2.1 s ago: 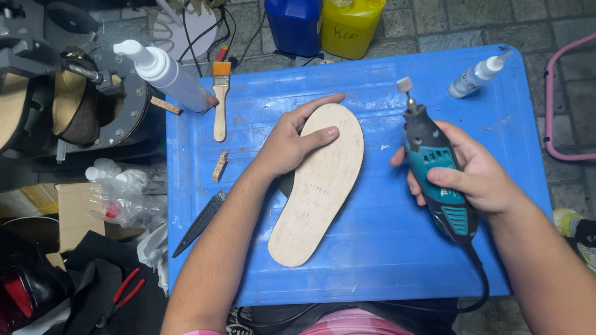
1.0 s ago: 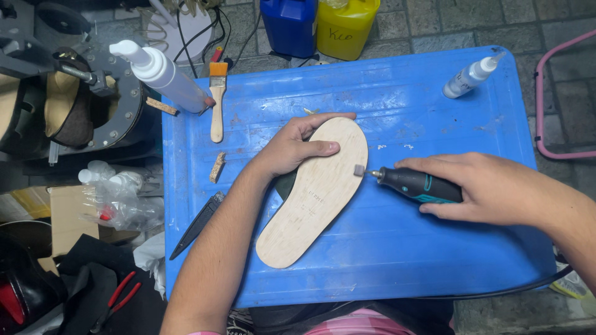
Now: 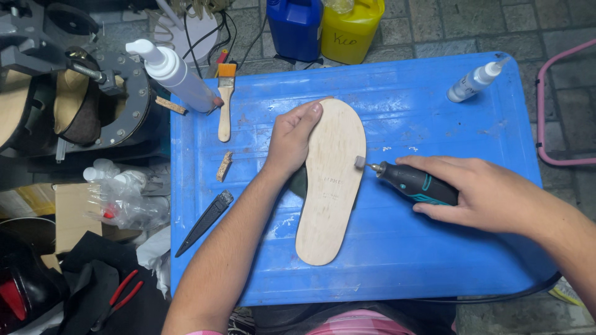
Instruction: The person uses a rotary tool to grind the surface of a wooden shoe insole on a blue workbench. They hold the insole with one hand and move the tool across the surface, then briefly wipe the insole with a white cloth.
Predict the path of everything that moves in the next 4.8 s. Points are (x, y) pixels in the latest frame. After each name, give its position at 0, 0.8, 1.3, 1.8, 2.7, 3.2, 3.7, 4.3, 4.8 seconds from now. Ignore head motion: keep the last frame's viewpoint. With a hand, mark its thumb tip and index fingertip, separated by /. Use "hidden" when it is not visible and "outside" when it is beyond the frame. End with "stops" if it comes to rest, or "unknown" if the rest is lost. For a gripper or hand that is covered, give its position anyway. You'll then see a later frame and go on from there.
teal and black rotary tool: (436, 190) (420, 207) (414, 206) (408, 216) (405, 236) (398, 247) (398, 247) (410, 259) (422, 213)
left hand: (320, 106)/(334, 101) (281, 95)/(328, 104) (288, 96)/(330, 107) (294, 96)/(330, 118) (295, 96)/(328, 123) (298, 96)/(327, 125) (297, 94)/(327, 124) (294, 94)/(327, 119) (293, 95)/(327, 119)
right hand: (415, 213)/(398, 159) (405, 225)/(381, 176) (390, 224)/(373, 171) (396, 234)/(366, 185) (402, 255)/(369, 209) (389, 259)/(349, 222) (392, 257)/(345, 228) (398, 275)/(362, 231) (413, 231)/(387, 176)

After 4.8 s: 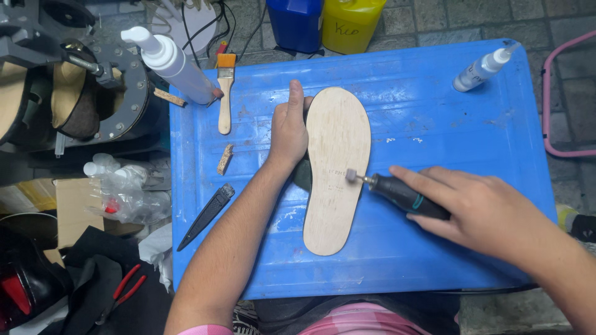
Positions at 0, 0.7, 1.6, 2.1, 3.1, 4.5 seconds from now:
teal and black rotary tool: (426, 205) (428, 192) (436, 160) (420, 144) (506, 171) hidden
left hand: (293, 85)/(328, 110) (297, 85)/(332, 110) (309, 86)/(322, 81) (422, 216)/(417, 156) (376, 259)/(328, 200) (166, 279)/(147, 276)
right hand: (417, 222)/(391, 167) (417, 210)/(388, 157) (411, 160)/(405, 111) (440, 102)/(394, 97) (486, 191)/(499, 146) unknown

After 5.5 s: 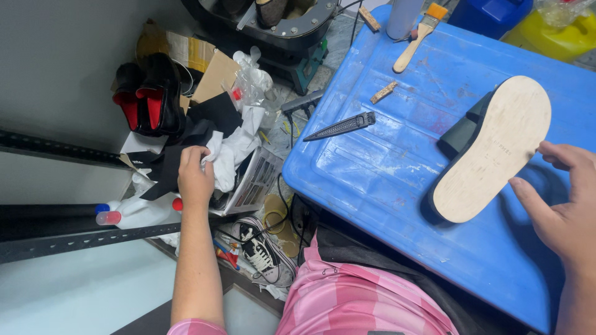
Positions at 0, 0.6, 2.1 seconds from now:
white cloth: (231, 154) (241, 158) (283, 162)
left hand: (209, 161)/(207, 152) (238, 185)/(234, 180) (459, 218)/(444, 140)
right hand: (514, 182)/(548, 151) (505, 182)/(504, 176) (462, 185)/(484, 140)

